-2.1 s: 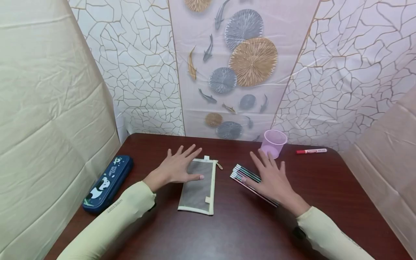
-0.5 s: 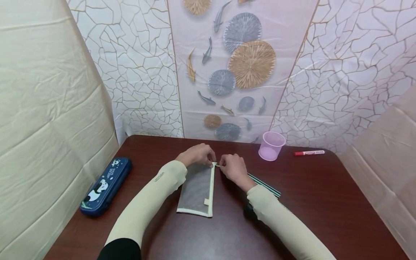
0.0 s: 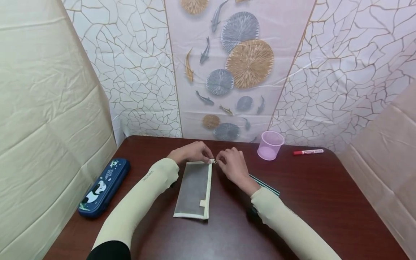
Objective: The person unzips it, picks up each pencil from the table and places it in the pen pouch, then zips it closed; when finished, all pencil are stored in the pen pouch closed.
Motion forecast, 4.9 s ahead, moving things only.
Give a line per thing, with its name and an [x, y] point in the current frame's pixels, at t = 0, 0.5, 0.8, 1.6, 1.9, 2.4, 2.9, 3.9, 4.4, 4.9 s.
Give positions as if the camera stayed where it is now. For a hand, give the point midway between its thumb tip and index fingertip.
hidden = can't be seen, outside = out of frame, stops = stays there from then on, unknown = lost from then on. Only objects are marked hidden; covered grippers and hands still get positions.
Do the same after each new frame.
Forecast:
mesh zipper pen pouch: [194, 189] [193, 189] [195, 187] [195, 174] [196, 172] [199, 177] [200, 178] [203, 183] stops
left hand: [215, 161] [215, 158] [216, 156] [214, 143] [214, 142] [218, 146] [219, 146] [224, 150] [218, 157] [223, 185]
right hand: [222, 160] [221, 160] [222, 164] [221, 193] [220, 201] [222, 204] [226, 195] [223, 174] stops

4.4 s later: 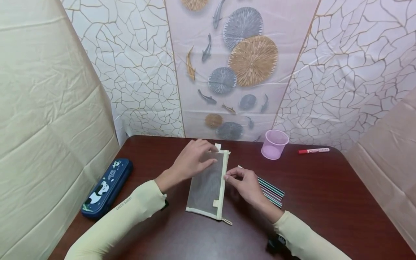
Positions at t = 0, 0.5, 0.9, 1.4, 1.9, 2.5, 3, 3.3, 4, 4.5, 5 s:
mesh zipper pen pouch: [207, 185] [208, 184] [209, 190] [208, 190] [207, 192] [208, 181] [207, 190] [213, 197] [211, 205] stops
left hand: [221, 157] [226, 186] [224, 186] [223, 185] [220, 187] [200, 174] [190, 175] [203, 183] [217, 188] stops
right hand: [229, 176] [226, 177] [226, 179] [225, 180] [224, 182] [227, 184] [238, 182] [236, 183] [241, 178] [259, 168] [262, 173]

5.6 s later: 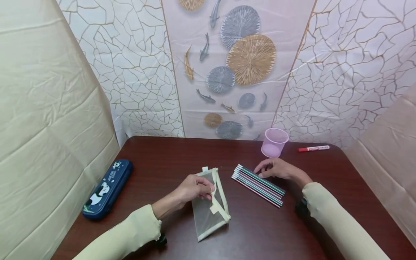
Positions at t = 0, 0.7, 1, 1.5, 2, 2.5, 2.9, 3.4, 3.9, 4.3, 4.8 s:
mesh zipper pen pouch: [210, 204] [211, 204] [214, 203] [213, 200] [209, 198] [207, 197] [207, 195] stops
black pencil with white tip: [262, 178] [262, 175] [262, 174] [262, 172] [250, 156] [228, 168] [223, 174] [217, 177] [217, 176] hidden hidden
left hand: [218, 189] [219, 188] [221, 188] [220, 185] [217, 183] [216, 181] stops
right hand: [261, 174] [261, 173] [262, 174] [263, 172] [251, 155] [232, 161] [227, 174] [221, 179] [221, 180] [232, 171] [255, 158]

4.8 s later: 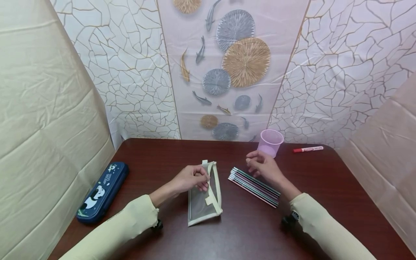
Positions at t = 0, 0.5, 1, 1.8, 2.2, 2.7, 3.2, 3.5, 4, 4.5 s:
teal striped pencil: [257, 181] [257, 181] [257, 181] [263, 180] [262, 179] [259, 166] [246, 159] [236, 168] [222, 176] [218, 179]
right hand: [251, 159] [257, 171] [258, 176] [260, 176] [260, 175] [257, 161] [248, 151] [241, 158] [227, 173] [223, 180]

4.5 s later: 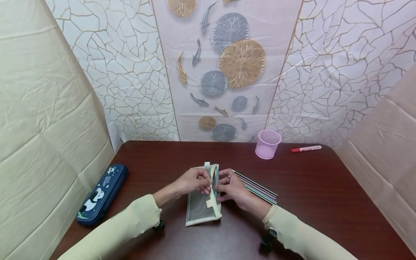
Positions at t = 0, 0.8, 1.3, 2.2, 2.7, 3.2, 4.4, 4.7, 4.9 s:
black patterned pencil: [255, 183] [255, 183] [255, 183] [255, 183] [255, 183] [259, 180] [255, 174] [243, 170] [237, 167]
right hand: [221, 181] [219, 181] [235, 172] [256, 172] [253, 176] [255, 175] [251, 170] [243, 164] [239, 159]

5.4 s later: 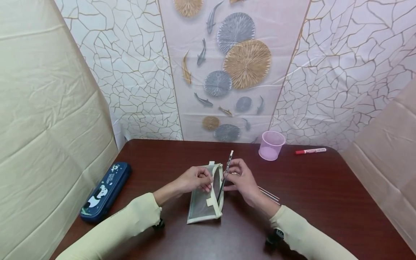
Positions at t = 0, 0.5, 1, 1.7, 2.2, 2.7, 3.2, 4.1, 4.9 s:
mesh zipper pen pouch: [205, 194] [206, 194] [206, 194] [207, 194] [209, 193] [211, 189] stops
black patterned pencil: [226, 176] [219, 181] [218, 179] [216, 180] hidden hidden hidden hidden hidden
pink striped pencil: [256, 186] [256, 186] [256, 186] [256, 186] [256, 186] [256, 186] [256, 186] [258, 184] [252, 175]
right hand: [231, 169] [224, 179] [222, 181] [224, 178] [236, 171] [251, 170] [253, 178] [256, 180] [250, 171]

